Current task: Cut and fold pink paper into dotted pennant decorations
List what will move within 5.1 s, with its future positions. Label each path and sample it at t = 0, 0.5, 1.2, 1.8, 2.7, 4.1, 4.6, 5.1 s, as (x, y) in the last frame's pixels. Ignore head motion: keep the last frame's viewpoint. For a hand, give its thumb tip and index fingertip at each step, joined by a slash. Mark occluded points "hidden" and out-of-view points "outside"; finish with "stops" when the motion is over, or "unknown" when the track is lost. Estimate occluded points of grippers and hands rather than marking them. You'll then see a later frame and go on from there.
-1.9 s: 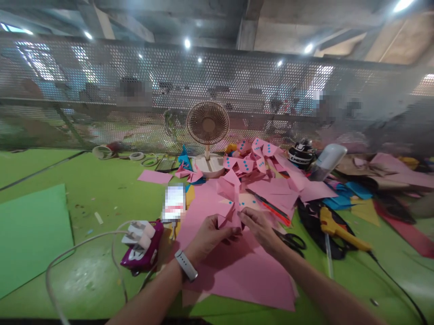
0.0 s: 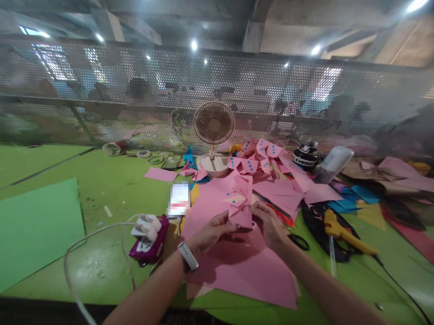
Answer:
folded pink paper bow: (240, 200) (237, 237) (230, 213) (234, 217) (230, 217) (229, 228) stops
left hand: (240, 228)/(243, 216) (222, 201)/(226, 205) (211, 196)/(219, 196) (233, 212)/(240, 218) (212, 203)/(217, 190) (208, 223)/(214, 222) (207, 222)/(215, 221) (211, 212)/(216, 210)
right hand: (250, 209)/(255, 216) (241, 231)/(249, 234) (247, 212)/(245, 214) (254, 216)/(249, 202) (243, 220)/(245, 221) (370, 200)/(366, 204) (302, 233)/(299, 232) (302, 237)/(300, 237)

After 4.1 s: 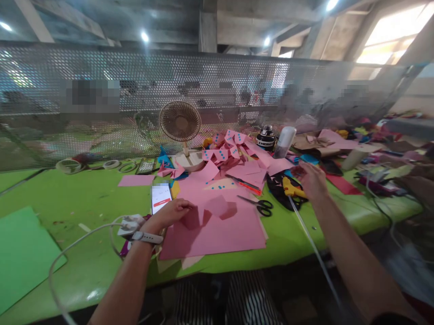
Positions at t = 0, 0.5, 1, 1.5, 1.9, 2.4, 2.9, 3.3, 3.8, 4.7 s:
yellow hot glue gun: (293, 190) (293, 190) (293, 190) (293, 190) (293, 190) (293, 190) (293, 190) (293, 190) (292, 191) (290, 179)
left hand: (190, 212)/(196, 210) (190, 211)/(197, 209) (191, 202)/(196, 200) (190, 199)/(195, 197) (192, 202)/(197, 200) (194, 203)/(199, 201) (196, 201)/(199, 197) (197, 202)/(200, 201) (189, 218)/(193, 209) (193, 221)/(194, 213)
right hand: (299, 163)/(299, 166) (265, 199)/(264, 199) (266, 202)/(265, 203) (256, 204)/(256, 205) (229, 195)/(228, 184) (222, 196)/(221, 188) (232, 175)/(222, 183) (240, 180)/(239, 181) (301, 200)/(294, 193) (291, 191)/(292, 184)

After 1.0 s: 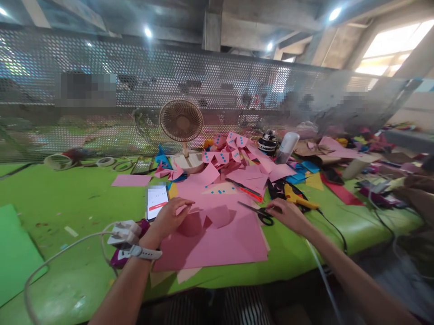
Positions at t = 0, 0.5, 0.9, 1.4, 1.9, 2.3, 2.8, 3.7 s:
yellow hot glue gun: (298, 200) (298, 200) (298, 200) (298, 200) (298, 200) (298, 200) (294, 198) (294, 188)
left hand: (190, 207)/(195, 205) (189, 205)/(195, 202) (191, 208)/(197, 206) (193, 209)/(199, 207) (196, 207)/(199, 203) (196, 208)/(199, 207) (187, 225)/(192, 215) (192, 228)/(193, 219)
right hand: (268, 210)/(267, 211) (258, 212)/(258, 212) (230, 201)/(229, 189) (222, 201)/(221, 192) (234, 181)/(223, 188) (243, 186)/(241, 186) (303, 208)/(296, 201) (294, 199)/(295, 192)

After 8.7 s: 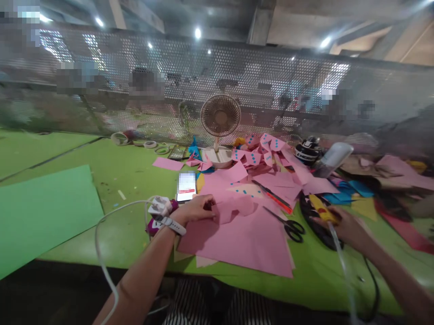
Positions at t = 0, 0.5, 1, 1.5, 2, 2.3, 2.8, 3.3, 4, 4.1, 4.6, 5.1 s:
folded pink paper bow: (233, 209) (232, 208) (234, 206) (235, 206) (233, 210) (224, 213) stops
yellow hot glue gun: (323, 210) (337, 222) stops
small blue paper dot: hidden hidden hidden hidden (250, 190) (222, 209) (219, 208) stops
right hand: (317, 217)/(323, 214) (321, 202)/(320, 204) (253, 194)/(253, 194) (252, 196)/(253, 196) (249, 190)/(251, 192) (224, 208)/(226, 207) (219, 211)/(221, 210) (221, 209)/(221, 208) (220, 209)/(220, 209) (220, 209)/(220, 209) (223, 204)/(222, 205) (223, 206)/(222, 207)

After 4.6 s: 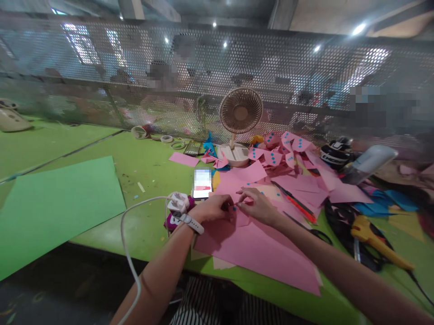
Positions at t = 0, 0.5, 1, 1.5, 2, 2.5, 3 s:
folded pink paper bow: (240, 216) (241, 216) (240, 215) (241, 215) (242, 211) (253, 208) (253, 208)
left hand: (233, 218)/(233, 210) (233, 213)/(231, 210) (233, 213)/(231, 210) (233, 212)/(231, 211) (239, 213)/(231, 211) (241, 209)/(231, 213) (241, 203)/(228, 208)
right hand: (241, 204)/(240, 204) (240, 206)/(239, 207) (239, 205)/(237, 207) (239, 207)/(236, 207) (244, 204)/(241, 205) (279, 203)/(276, 202) (317, 204)/(312, 202)

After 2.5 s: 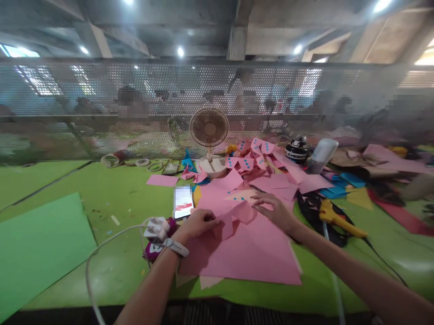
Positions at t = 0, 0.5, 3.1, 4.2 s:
folded pink paper bow: (234, 218) (234, 217) (225, 220) (225, 221)
yellow hot glue gun: (338, 219) (338, 219) hidden (239, 231)
left hand: (222, 221)/(215, 227) (221, 215)/(211, 223) (217, 233)/(211, 229) (219, 233)/(210, 228)
right hand: (255, 207)/(254, 207) (286, 201)/(283, 200) unknown

